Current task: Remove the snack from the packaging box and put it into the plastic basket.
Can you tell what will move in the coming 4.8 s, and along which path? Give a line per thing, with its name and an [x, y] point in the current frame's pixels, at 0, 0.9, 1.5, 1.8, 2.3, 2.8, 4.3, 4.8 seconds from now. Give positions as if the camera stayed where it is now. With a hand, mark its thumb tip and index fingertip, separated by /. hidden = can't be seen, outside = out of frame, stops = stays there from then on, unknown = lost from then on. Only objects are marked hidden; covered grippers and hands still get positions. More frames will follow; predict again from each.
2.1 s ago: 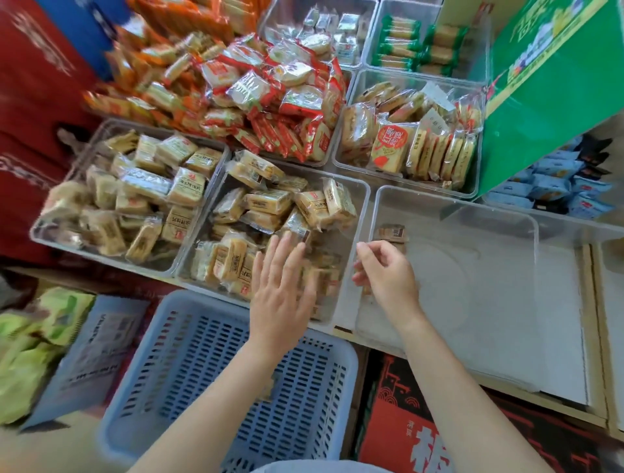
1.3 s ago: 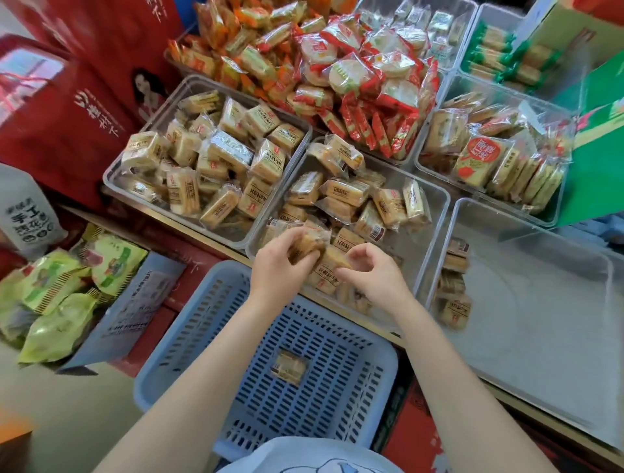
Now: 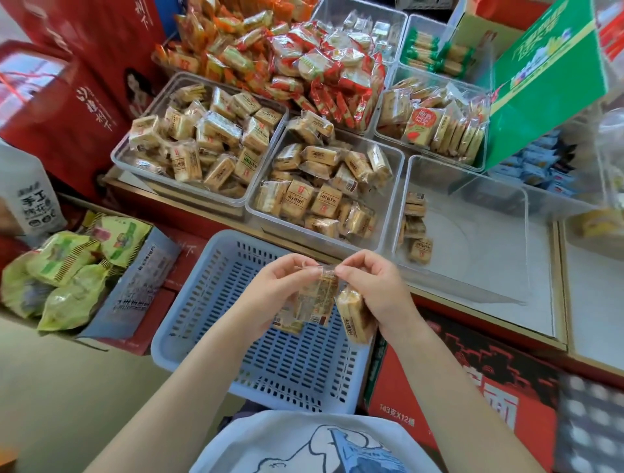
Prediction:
clear-wrapped tan cracker packet: [314, 295] [281, 275] [291, 283] [293, 298] [297, 298] [292, 293] [285, 259] [287, 250]
clear-wrapped tan cracker packet: [355, 315] [322, 344] [323, 334] [328, 333] [334, 313] [329, 312] [306, 277] [284, 282]
left hand: [326, 272]/[322, 274] [275, 262]/[274, 254] [301, 297]/[307, 269] [297, 285]/[304, 265] [295, 259]/[297, 268] [297, 253]/[302, 260] [306, 277]/[299, 252] [288, 244]/[298, 257]
right hand: [333, 268]/[337, 272] [304, 282]/[309, 273] [315, 271]/[315, 284] [312, 274]/[320, 267] [323, 257]/[326, 266] [315, 257]/[318, 265] [330, 242]/[323, 247] [301, 270]/[307, 259]

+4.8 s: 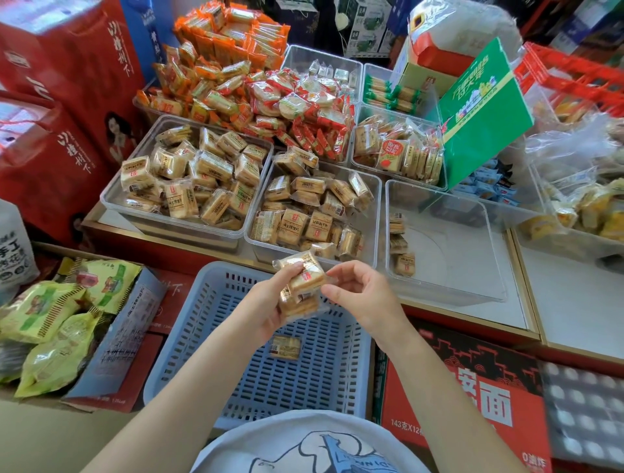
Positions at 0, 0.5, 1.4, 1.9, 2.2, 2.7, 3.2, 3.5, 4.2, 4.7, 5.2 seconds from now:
clear-wrapped tan cracker packet: [301, 273] [307, 274] [277, 273] [288, 275] [296, 276] [318, 273] [439, 254] [407, 257] stops
clear-wrapped tan cracker packet: [304, 303] [309, 304] [322, 307] [313, 295] [325, 288] [339, 283] [435, 267] [389, 265] [393, 268] [406, 260] [406, 260]
left hand: [303, 267]/[311, 279] [310, 264]/[313, 281] [300, 273]/[279, 254] [318, 290]/[300, 262] [321, 283]/[302, 268] [320, 268]/[319, 266] [402, 266]/[380, 235] [413, 270]/[391, 228] [402, 260]/[381, 231] [333, 242]/[325, 234] [326, 228]/[325, 233]
right hand: [322, 290]/[326, 278] [322, 295]/[324, 290] [330, 283]/[331, 282] [329, 267]/[327, 271] [343, 259]/[342, 261] [329, 267]/[318, 266] [437, 251]/[433, 253] [399, 252]/[401, 257] [410, 236]/[416, 243] [342, 229]/[342, 228] [354, 226]/[354, 229]

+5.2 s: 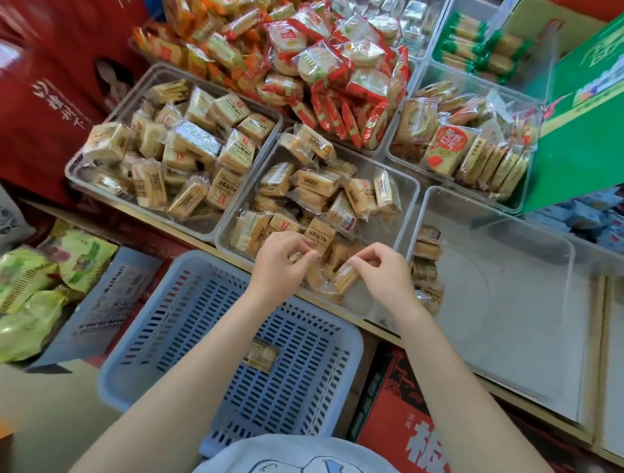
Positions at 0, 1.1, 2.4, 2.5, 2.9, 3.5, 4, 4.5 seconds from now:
clear-wrapped tan cracker packet: [310, 268] [362, 370] [360, 388] [348, 360] [346, 346] [355, 376] [359, 403] [365, 386]
clear-wrapped tan cracker packet: [344, 278] [398, 445] [401, 438] [403, 443] [389, 459] [397, 457] [414, 453] [414, 417]
left hand: [314, 252]/[310, 261] [385, 324]/[389, 338] [348, 415]/[356, 354] [344, 383]/[342, 341] [347, 368]/[332, 326] [370, 423]/[378, 359] [388, 417]/[383, 366] [383, 403]/[375, 356]
right hand: [352, 257]/[352, 261] [385, 376]/[387, 379] [408, 367]/[400, 375] [405, 374]/[402, 356] [372, 396]/[383, 403] [392, 379]/[399, 378] [416, 386]/[417, 395] [453, 362]/[438, 361]

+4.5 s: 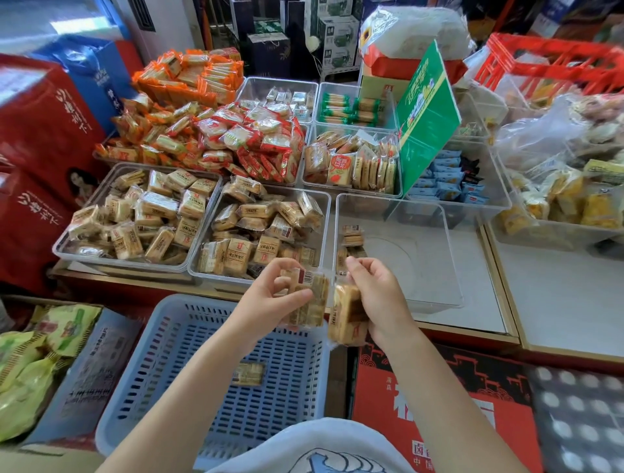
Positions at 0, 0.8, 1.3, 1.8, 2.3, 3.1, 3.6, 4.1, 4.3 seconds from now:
clear-wrapped tan cracker packet: [306, 296] [294, 288] [301, 273] [300, 272] [296, 294] [343, 280] [376, 254] [372, 244] [373, 245]
clear-wrapped tan cracker packet: [347, 313] [315, 299] [305, 305] [305, 301] [333, 274] [358, 279] [384, 256] [380, 247] [383, 252]
left hand: [313, 290]/[304, 271] [318, 300]/[302, 273] [299, 275]/[295, 282] [297, 265]/[299, 283] [292, 285]/[281, 274] [359, 249]/[347, 244] [352, 253]/[332, 231] [346, 252]/[332, 232] [293, 253]/[279, 238]
right hand: [347, 257]/[344, 266] [333, 269]/[331, 271] [316, 281]/[322, 277] [314, 290]/[320, 280] [336, 262]/[338, 262] [364, 244]/[361, 248] [377, 241]/[387, 242] [371, 234]/[376, 231] [323, 225]/[322, 226]

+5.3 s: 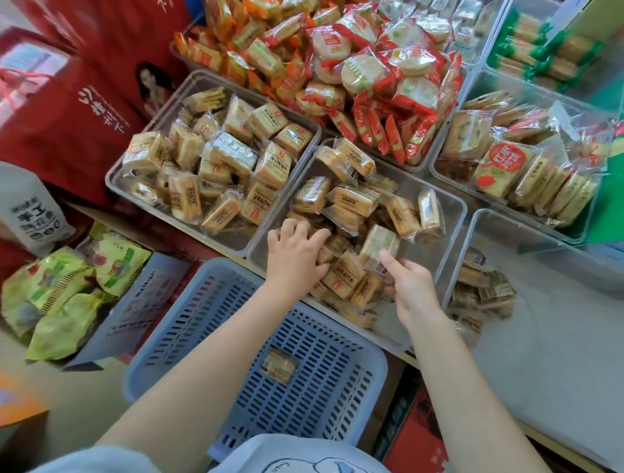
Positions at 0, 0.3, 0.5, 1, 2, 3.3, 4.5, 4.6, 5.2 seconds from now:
clear-wrapped tan cracker packet: [317, 250] [333, 247] [327, 274] [308, 373] [283, 438] [303, 453] [287, 453] [285, 460] [293, 455]
clear-wrapped tan cracker packet: [378, 249] [381, 261] [372, 282] [320, 409] outside outside outside outside outside
left hand: [330, 259]/[327, 226] [344, 254]/[328, 220] [336, 261]/[330, 245] [332, 394]/[327, 347] [307, 400]/[317, 400] [301, 452]/[315, 403] [296, 452]/[311, 415] [292, 462]/[311, 419] outside/[318, 404]
right hand: [380, 253]/[379, 256] [379, 272]/[380, 264] [367, 301]/[377, 273] [345, 381]/[346, 378] [358, 436]/[347, 441] [362, 430]/[363, 437] [332, 425]/[338, 430] [337, 424]/[338, 430] [367, 397]/[350, 405]

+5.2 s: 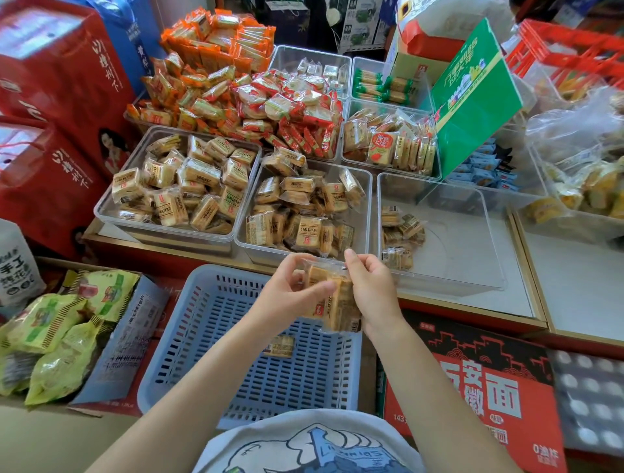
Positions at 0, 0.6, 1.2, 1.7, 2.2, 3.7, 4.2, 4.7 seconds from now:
clear-wrapped tan cracker packet: [317, 291] [301, 277] [297, 281] [292, 277] [280, 270] [304, 274] [300, 274] [368, 268]
clear-wrapped tan cracker packet: [342, 304] [322, 295] [329, 281] [325, 275] [331, 271] [323, 303] [335, 271] [412, 282]
left hand: [336, 283]/[321, 263] [320, 281]/[306, 258] [299, 270]/[294, 263] [307, 277]/[292, 262] [281, 254]/[266, 249] [320, 275]/[311, 264] [292, 264]/[297, 256] [370, 259]/[380, 262]
right hand: [347, 248]/[340, 265] [343, 262]/[342, 267] [332, 267]/[330, 265] [304, 295]/[333, 252] [339, 268]/[337, 257] [332, 255]/[331, 272] [350, 265]/[340, 265] [407, 263]/[391, 276]

